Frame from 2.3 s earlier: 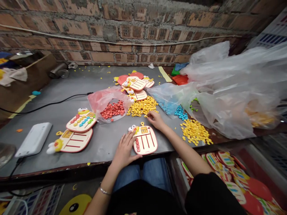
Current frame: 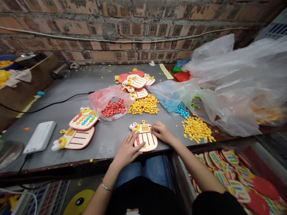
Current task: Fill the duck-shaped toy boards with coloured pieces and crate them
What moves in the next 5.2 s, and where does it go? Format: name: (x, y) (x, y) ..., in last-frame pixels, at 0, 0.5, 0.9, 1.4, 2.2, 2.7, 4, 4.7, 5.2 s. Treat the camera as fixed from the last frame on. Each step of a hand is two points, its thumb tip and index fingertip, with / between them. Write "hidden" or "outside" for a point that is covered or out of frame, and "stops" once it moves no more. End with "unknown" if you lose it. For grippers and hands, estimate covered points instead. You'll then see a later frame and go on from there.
yellow plastic piece: (151, 130) (143, 142) hidden hidden (143, 143) stops
yellow plastic piece: hidden hidden hidden (155, 114) (142, 132) hidden (143, 139) stops
left hand: (140, 151)/(145, 143) (141, 151)/(142, 136) (140, 151)/(144, 141) (142, 151)/(144, 141) (143, 151)/(143, 138) (143, 151)/(144, 138) (143, 151)/(143, 135) stops
right hand: (151, 130)/(150, 132) (143, 138)/(140, 134) (152, 112)/(150, 112) (154, 115)/(153, 114) (144, 134)/(142, 133) (160, 116)/(157, 115) (155, 117)/(152, 115) (172, 117)/(170, 114) (180, 113)/(178, 112)

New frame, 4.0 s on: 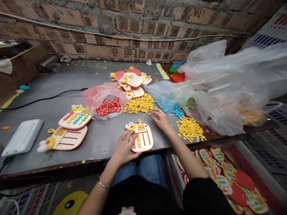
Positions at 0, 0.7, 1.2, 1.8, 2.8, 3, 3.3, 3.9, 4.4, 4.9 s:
blue plastic piece: hidden hidden hidden (148, 123) (143, 135) (143, 136) (143, 138) (144, 143) (145, 146) (145, 146)
blue plastic piece: hidden hidden hidden hidden hidden (145, 123) (145, 125) (142, 134) hidden hidden
left hand: (138, 151)/(139, 135) (138, 150)/(138, 135) (139, 151)/(139, 135) (146, 150)/(145, 135) (146, 150)/(143, 133) (146, 150)/(144, 136) (146, 151)/(145, 140) stops
right hand: (151, 117)/(148, 114) (168, 118)/(166, 114) (176, 113)/(174, 112) (148, 123)/(146, 122) (144, 134)/(143, 135) (146, 122)/(144, 122) (146, 124)/(144, 125) (144, 135)/(140, 132) (178, 117)/(175, 115) (146, 125)/(144, 127)

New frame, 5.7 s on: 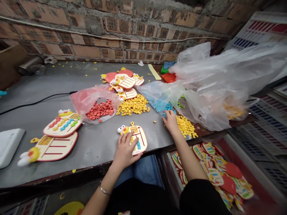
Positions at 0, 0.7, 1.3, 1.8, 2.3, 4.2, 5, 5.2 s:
handful of green plastic pieces: hidden hidden hidden hidden hidden (184, 102) (159, 121) (158, 122)
right hand: (163, 117)/(161, 115) (138, 129)/(137, 130) (140, 133)/(137, 131) (140, 133)/(137, 131) (136, 134)/(134, 131) (187, 91)/(185, 91) (159, 120)/(158, 119) (158, 120)/(158, 119)

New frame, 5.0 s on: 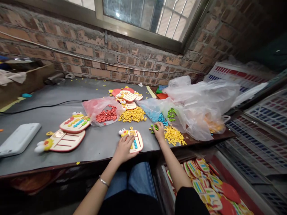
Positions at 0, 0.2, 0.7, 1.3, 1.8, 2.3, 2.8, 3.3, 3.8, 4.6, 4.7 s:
green plastic piece: hidden hidden hidden hidden hidden hidden (136, 130) (141, 142) stops
right hand: (154, 127)/(153, 126) (153, 127)/(153, 127) (154, 125)/(154, 127) (156, 125)/(157, 126) (156, 126)/(160, 126) (158, 126)/(157, 125) (137, 132)/(135, 133) (151, 125)/(149, 124) (136, 132)/(135, 132) (152, 125)/(150, 124) (153, 125)/(150, 124)

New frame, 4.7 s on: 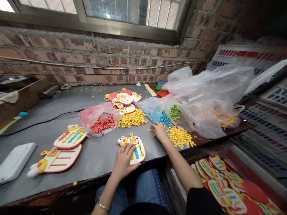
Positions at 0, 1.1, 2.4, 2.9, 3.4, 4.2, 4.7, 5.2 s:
small yellow plastic peg: hidden hidden hidden (163, 138) (161, 145) (137, 137) (135, 136) (135, 136)
right hand: (154, 128)/(151, 127) (140, 140)/(141, 143) (170, 130)/(168, 131) (164, 138)/(162, 138) (162, 146)/(160, 147) (138, 137)/(138, 140) (134, 138)/(136, 137) (135, 136)/(134, 138)

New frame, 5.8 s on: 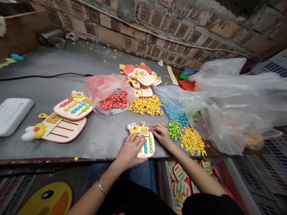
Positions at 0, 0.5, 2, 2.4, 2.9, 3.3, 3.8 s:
duck-shaped toy board: (143, 142) (143, 142) (145, 143) (152, 155) hidden hidden hidden
blue plastic piece: (146, 151) (146, 151) (145, 152) (147, 166) hidden hidden hidden
blue plastic piece: (146, 148) (146, 148) (145, 148) (149, 162) hidden hidden hidden
green plastic piece: (152, 151) (152, 151) (151, 152) (155, 170) hidden hidden hidden
left hand: (146, 158)/(147, 141) (146, 159)/(147, 141) (144, 159)/(146, 142) (145, 172)/(152, 157) (141, 155)/(145, 145) (140, 151)/(144, 144) (132, 147)/(136, 142)
right hand: (151, 130)/(150, 131) (150, 130)/(148, 132) (148, 130)/(146, 132) (163, 146)/(158, 146) unknown

